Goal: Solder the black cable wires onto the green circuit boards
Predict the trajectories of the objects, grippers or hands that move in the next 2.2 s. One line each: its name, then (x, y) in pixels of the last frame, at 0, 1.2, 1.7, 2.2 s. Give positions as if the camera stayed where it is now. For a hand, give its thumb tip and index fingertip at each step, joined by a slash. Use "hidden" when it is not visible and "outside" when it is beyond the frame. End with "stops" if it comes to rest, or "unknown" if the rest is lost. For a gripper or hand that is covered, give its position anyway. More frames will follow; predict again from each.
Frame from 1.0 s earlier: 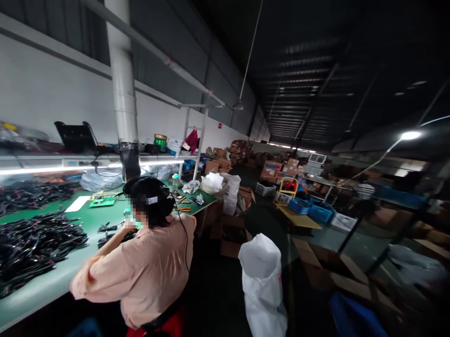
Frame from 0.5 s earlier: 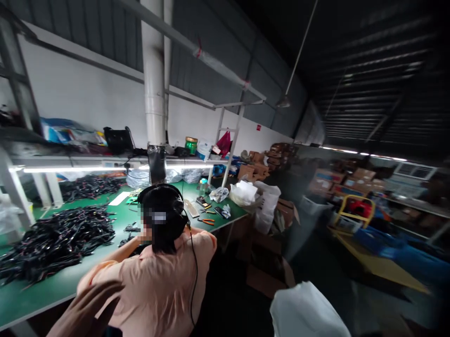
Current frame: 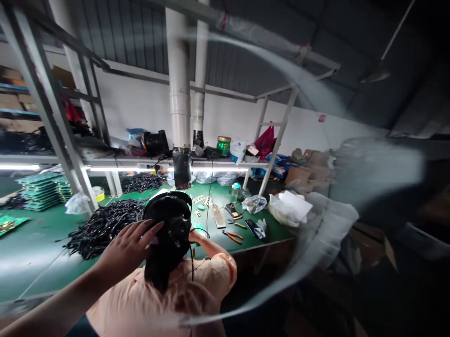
left hand: (150, 239)/(162, 224) (151, 244)/(163, 232) (155, 238)/(168, 229) (159, 235)/(175, 224)
right hand: (185, 275)/(188, 269) (224, 192)/(220, 194) (216, 185)/(212, 188) (184, 213)/(187, 214)

